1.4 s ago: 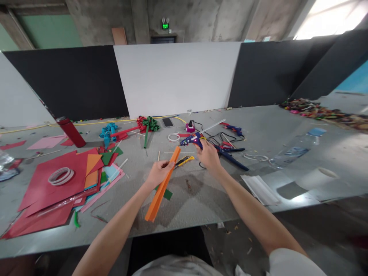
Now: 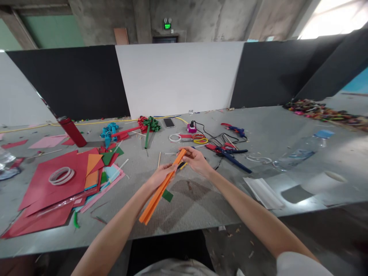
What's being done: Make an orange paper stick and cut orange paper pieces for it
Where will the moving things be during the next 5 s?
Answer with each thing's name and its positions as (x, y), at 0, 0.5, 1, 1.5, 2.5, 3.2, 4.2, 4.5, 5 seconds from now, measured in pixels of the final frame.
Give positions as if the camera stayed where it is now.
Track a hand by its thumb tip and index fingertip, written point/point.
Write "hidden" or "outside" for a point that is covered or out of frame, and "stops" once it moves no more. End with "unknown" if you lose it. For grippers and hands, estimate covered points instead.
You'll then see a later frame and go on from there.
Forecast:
orange paper stick: (163, 186) (162, 187) (162, 187) (163, 188) (171, 179) (181, 168) (192, 156) (192, 158) (190, 157)
left hand: (178, 165)/(174, 171) (178, 165)/(174, 173) (177, 165)/(176, 173) (182, 172)/(177, 175) (182, 174)/(179, 175) (183, 176)/(183, 177) (180, 175)/(185, 177) stops
right hand: (182, 158)/(180, 150) (181, 158)/(181, 152) (180, 159)/(181, 155) (180, 159)/(180, 157) (184, 152)/(182, 152) (194, 144)/(193, 144) (209, 136)/(208, 138) (212, 134)/(211, 139) (205, 138)/(204, 141)

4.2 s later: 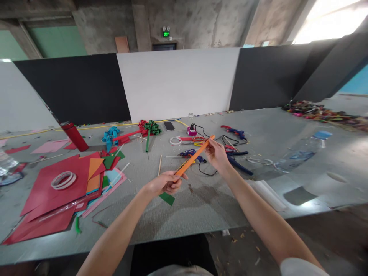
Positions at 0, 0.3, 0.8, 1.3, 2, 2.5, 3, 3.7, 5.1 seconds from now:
orange paper stick: (193, 159) (192, 161) (190, 160) (184, 164) (181, 171) (179, 171) (192, 158) (180, 175) (174, 183)
right hand: (208, 139)/(208, 141) (212, 137)/(211, 142) (205, 141)/(204, 144) (189, 151)/(190, 152) (196, 145)/(195, 150) (187, 153)/(185, 156) (202, 143)/(200, 145) (184, 155)/(182, 158) (189, 151)/(187, 155)

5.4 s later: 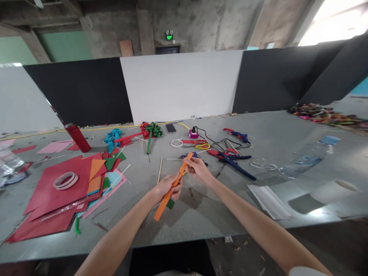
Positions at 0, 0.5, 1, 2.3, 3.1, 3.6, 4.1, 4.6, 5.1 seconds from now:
orange paper stick: (174, 187) (174, 188) (185, 168) (191, 162) (187, 156) (193, 163) (188, 160) (192, 161) (191, 161)
left hand: (180, 173)/(181, 183) (182, 175)/(182, 185) (179, 172)/(182, 183) (183, 179)/(179, 179) (181, 173)/(178, 178) (185, 178)/(182, 183) (181, 174)/(179, 180) stops
right hand: (184, 160)/(185, 165) (190, 155)/(192, 160) (189, 156)/(190, 160) (206, 146)/(200, 150) (182, 164)/(181, 167) (209, 144)/(208, 147) (181, 168)/(181, 170) (201, 149)/(201, 153) (195, 152)/(195, 156)

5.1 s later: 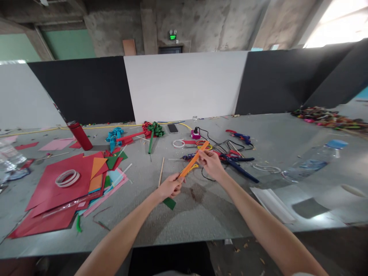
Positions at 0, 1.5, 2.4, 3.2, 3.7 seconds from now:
orange paper stick: (193, 161) (177, 174) (172, 170) (155, 183) (160, 183)
left hand: (185, 176)/(183, 182) (170, 173)/(175, 173) (166, 174)/(172, 173) (175, 175)/(173, 175) (179, 180)/(177, 184)
right hand: (198, 152)/(197, 156) (185, 182)/(182, 175) (189, 174)/(192, 171) (183, 170)/(182, 175) (193, 173)/(187, 179)

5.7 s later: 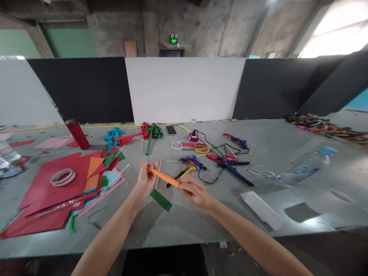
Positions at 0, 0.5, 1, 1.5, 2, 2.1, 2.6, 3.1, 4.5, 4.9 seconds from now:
orange paper stick: (162, 176) (150, 175) (148, 173) (146, 170) (141, 170) (142, 170) (141, 168) (146, 172) (139, 169) (145, 169)
right hand: (180, 189)/(176, 189) (175, 206)/(172, 210) (172, 198)/(172, 205) (171, 187)/(173, 199) (178, 171)/(178, 180) (179, 170)/(179, 178) (175, 179)/(175, 187) (172, 200)/(176, 209) (178, 171)/(178, 180) (164, 188)/(163, 180)

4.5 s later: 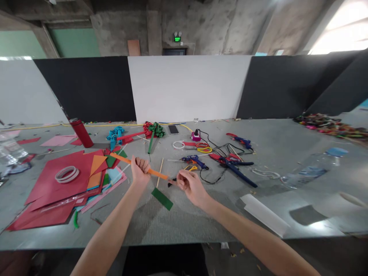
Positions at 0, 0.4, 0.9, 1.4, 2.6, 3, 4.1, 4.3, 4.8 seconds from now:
orange paper stick: (140, 167) (147, 168) (154, 160) (154, 160) (151, 160) (150, 160) (152, 160) (152, 160) (155, 160)
left hand: (135, 154)/(137, 167) (143, 155)/(143, 166) (155, 155)/(154, 159) (159, 157)/(158, 158) (166, 162)/(163, 161) (167, 163)/(165, 161) (166, 161)/(166, 162) (167, 162)/(168, 163) (162, 159)/(160, 158)
right hand: (179, 170)/(179, 179) (165, 187)/(164, 179) (181, 166)/(179, 165) (182, 168)/(180, 164) (194, 169)/(190, 182) (189, 171)/(186, 184) (183, 181)/(184, 187) (181, 172)/(181, 164) (180, 171)/(177, 167)

